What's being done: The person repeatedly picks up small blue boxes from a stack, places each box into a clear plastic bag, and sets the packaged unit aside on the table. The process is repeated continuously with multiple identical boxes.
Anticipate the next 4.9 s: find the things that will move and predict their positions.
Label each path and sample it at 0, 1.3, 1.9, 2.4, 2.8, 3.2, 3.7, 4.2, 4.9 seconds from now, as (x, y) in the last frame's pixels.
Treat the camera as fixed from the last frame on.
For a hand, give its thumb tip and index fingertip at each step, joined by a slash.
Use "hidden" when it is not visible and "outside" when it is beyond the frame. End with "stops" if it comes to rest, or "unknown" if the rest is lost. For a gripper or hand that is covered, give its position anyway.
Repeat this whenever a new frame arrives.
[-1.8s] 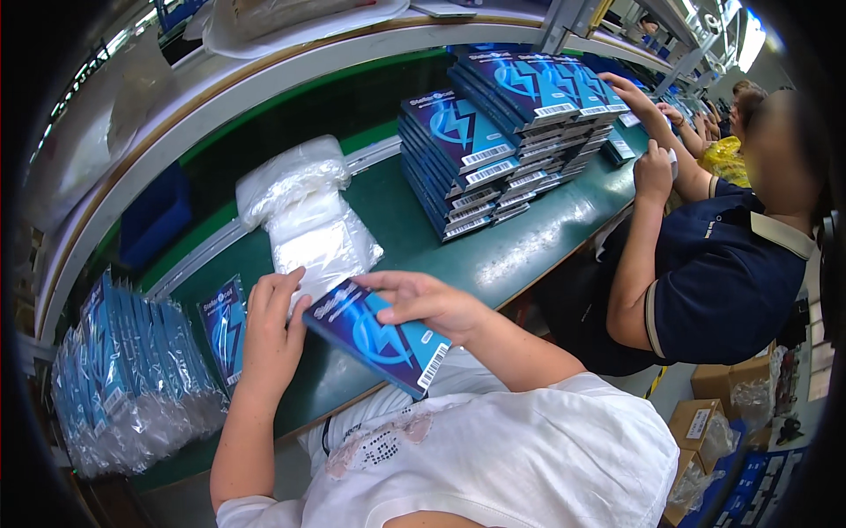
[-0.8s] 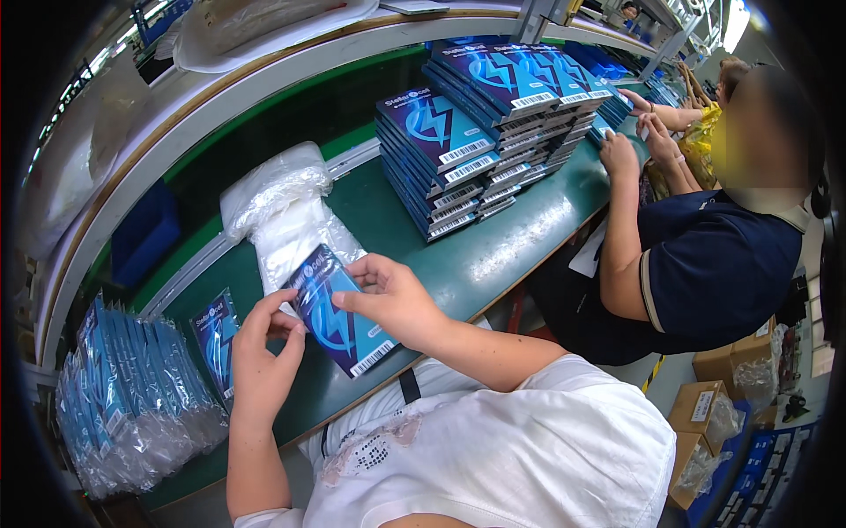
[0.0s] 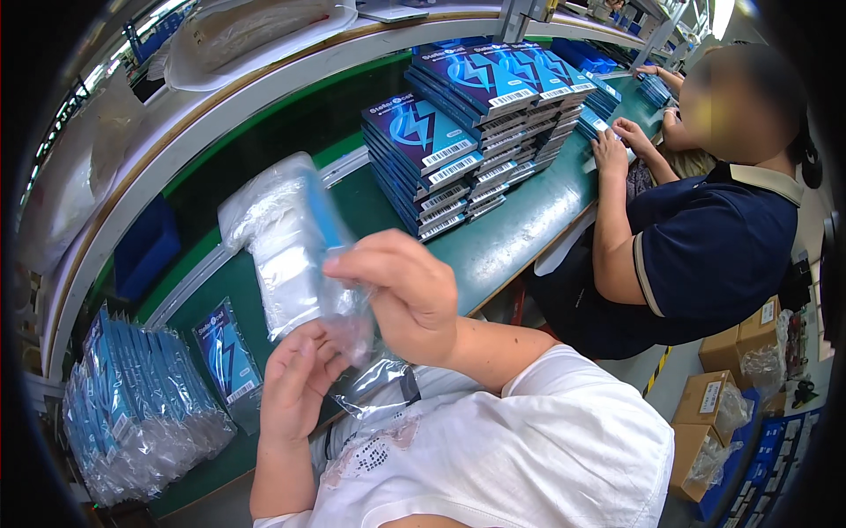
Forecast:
blue battery box: (328, 244) (215, 374) stops
blue battery box: (419, 132) (406, 155) (381, 267) (387, 363) (394, 358) (372, 353) (371, 336) (367, 300) (306, 280)
clear plastic bag: (336, 271) (224, 387) stops
clear plastic bag: (374, 387) (354, 355) (332, 333) (323, 297) (320, 300) (312, 288) (319, 296) (338, 261) (302, 269)
left hand: (308, 340)/(335, 319) (376, 404)/(376, 393) (313, 341)/(313, 332) (343, 325)/(342, 306) (303, 312)/(306, 304) (304, 312)/(308, 309) (301, 326)/(306, 316) (349, 324)/(324, 300) (324, 304)/(322, 277)
right hand: (367, 280)/(328, 262) (382, 148)/(391, 120) (381, 209)/(343, 260) (394, 340)/(367, 310) (392, 340)/(360, 312) (376, 332)/(337, 308) (374, 323)/(346, 278) (398, 297)/(405, 282) (352, 329)/(339, 218)

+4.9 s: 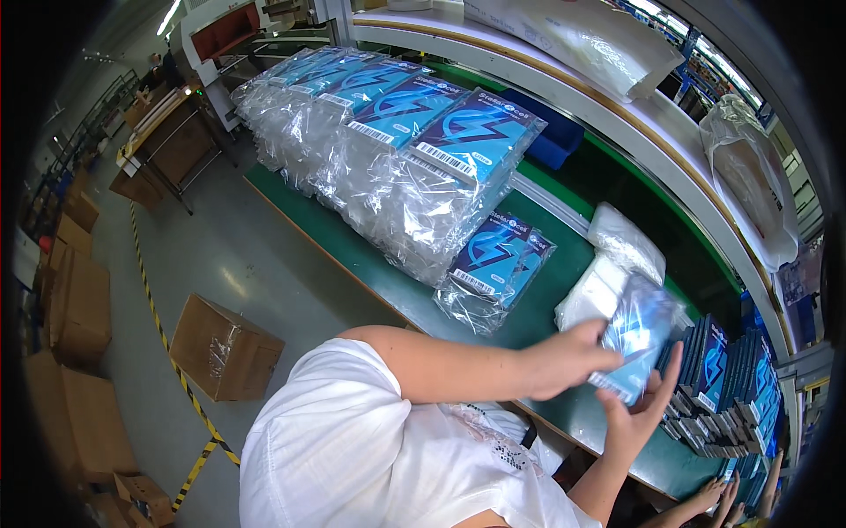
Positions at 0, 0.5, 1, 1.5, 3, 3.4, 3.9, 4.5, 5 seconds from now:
blue battery box: (634, 341) (611, 321) (510, 258) (491, 251) (454, 133) stops
blue battery box: (711, 363) (711, 363) (711, 363) (711, 363) (711, 363) (711, 363) (702, 350) (656, 385) (578, 380)
clear plastic bag: (638, 333) (608, 325) (508, 269) (484, 266) (442, 146) (449, 142) stops
clear plastic bag: hidden hidden hidden hidden hidden (618, 310) (601, 324) (607, 325) (615, 312)
left hand: (618, 360)/(625, 345) (596, 337)/(604, 317) (503, 305)/(503, 255) (445, 281)/(448, 304) (414, 166)/(374, 124) (334, 270)/(318, 189) (556, 336)/(568, 336) (590, 324)/(603, 311) (568, 315)/(577, 311)
right hand: (604, 388)/(675, 346) (560, 372)/(594, 339) (549, 327)/(577, 279) (506, 254)/(503, 245) (526, 95)/(498, 123) (678, 257)/(683, 236) (692, 337)/(725, 332) (682, 369)/(641, 349) (604, 364)/(592, 335)

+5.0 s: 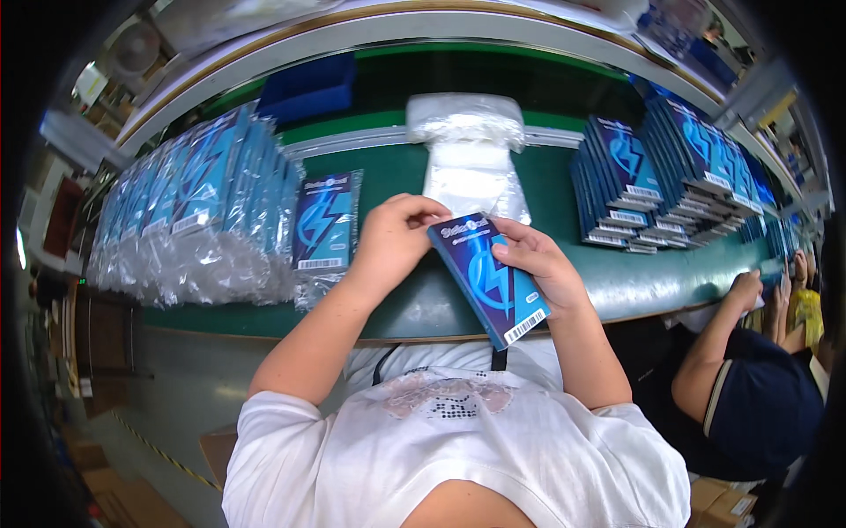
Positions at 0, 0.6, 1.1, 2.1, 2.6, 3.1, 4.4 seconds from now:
blue battery box: (489, 280) (496, 259) (491, 199) (325, 206) (322, 214) stops
blue battery box: (627, 158) (627, 158) (627, 158) (622, 159) (601, 180) (477, 291) (561, 239)
clear plastic bag: (473, 191) (498, 205) (501, 187) (333, 222) (323, 230) stops
clear plastic bag: hidden hidden hidden (469, 214) (470, 216) (473, 201) (558, 256)
left hand: (438, 226)/(444, 215) (462, 247)/(466, 220) (481, 229)/(493, 216) (359, 254)/(356, 188) (441, 239)/(457, 225) (450, 223)/(457, 214) (490, 239)/(512, 245)
right hand: (499, 249)/(478, 225) (514, 241)/(517, 240) (502, 256)/(543, 172) (604, 150)/(629, 121) (596, 191)/(608, 155) (496, 262)/(465, 235) (584, 241)/(579, 232)

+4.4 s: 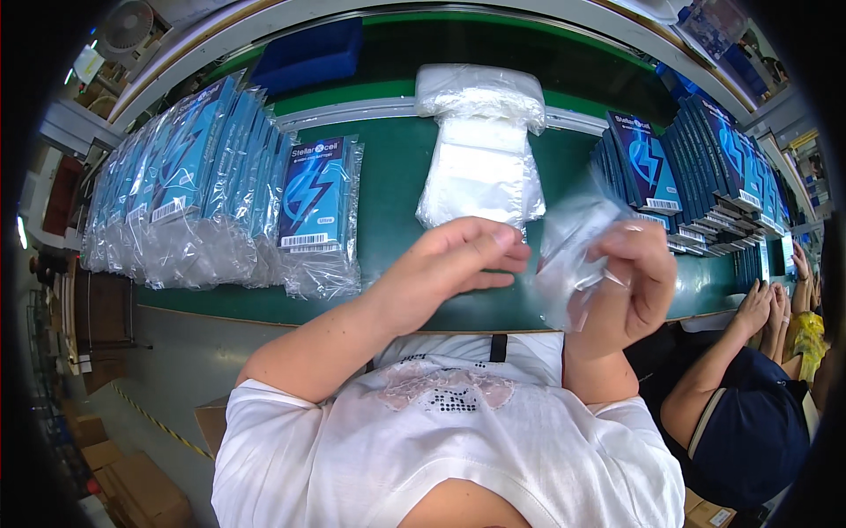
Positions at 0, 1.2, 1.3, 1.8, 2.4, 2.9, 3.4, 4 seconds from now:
blue battery box: (582, 244) (316, 194) (316, 194) (316, 194) (316, 194) (316, 194) (316, 194) hidden
blue battery box: (645, 162) (625, 155) (630, 138) (488, 301) (491, 236) (446, 192) (488, 238) (302, 190)
clear plastic bag: (576, 261) (315, 211) (315, 211) (315, 211) (315, 211) (315, 211) (315, 211) hidden
clear plastic bag: (476, 187) (475, 200) (475, 201) (481, 193) (490, 181) (433, 169) (474, 248) (302, 211)
left hand: (500, 234)/(524, 239) (443, 224)/(456, 210) (450, 224)/(462, 204) (463, 210)/(467, 200) (455, 225)/(460, 201) (433, 182)/(447, 164) (438, 245)/(454, 208) (405, 231)/(411, 191)
right hand: (607, 249)/(603, 240) (604, 150)/(643, 126) (607, 143)/(651, 110) (517, 267)/(480, 229) (512, 219)/(514, 211) (476, 285)/(519, 168) (424, 329)/(394, 320) (622, 139)/(647, 118)

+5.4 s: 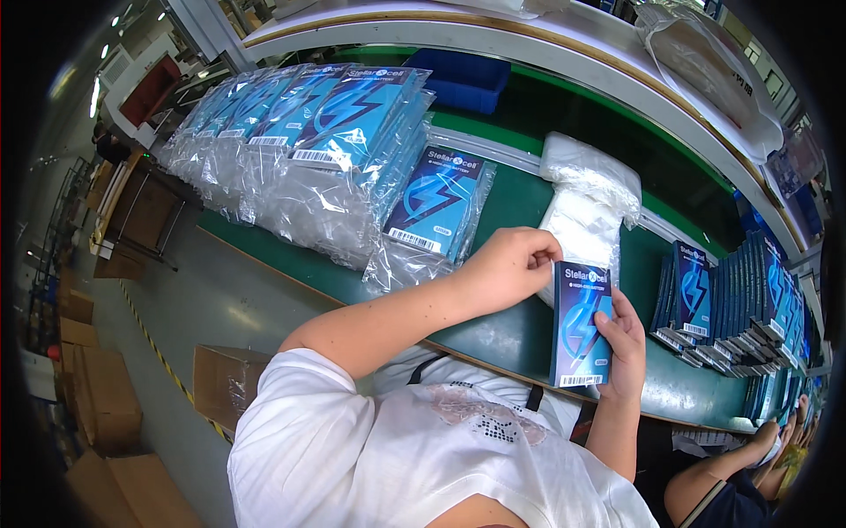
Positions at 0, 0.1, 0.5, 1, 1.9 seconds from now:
blue battery box: (582, 325) (577, 326) (577, 308) (644, 344) (453, 195)
clear plastic bag: (582, 244) (582, 247) (585, 243) (637, 349) (447, 216)
left hand: (552, 271)/(558, 258) (556, 275)/(567, 261) (572, 284)/(575, 274) (583, 304)/(595, 322) (394, 184)/(401, 163)
right hand: (597, 316)/(597, 284) (595, 312)/(597, 287) (589, 309)/(583, 320) (638, 342)/(645, 331) (553, 317)/(549, 301)

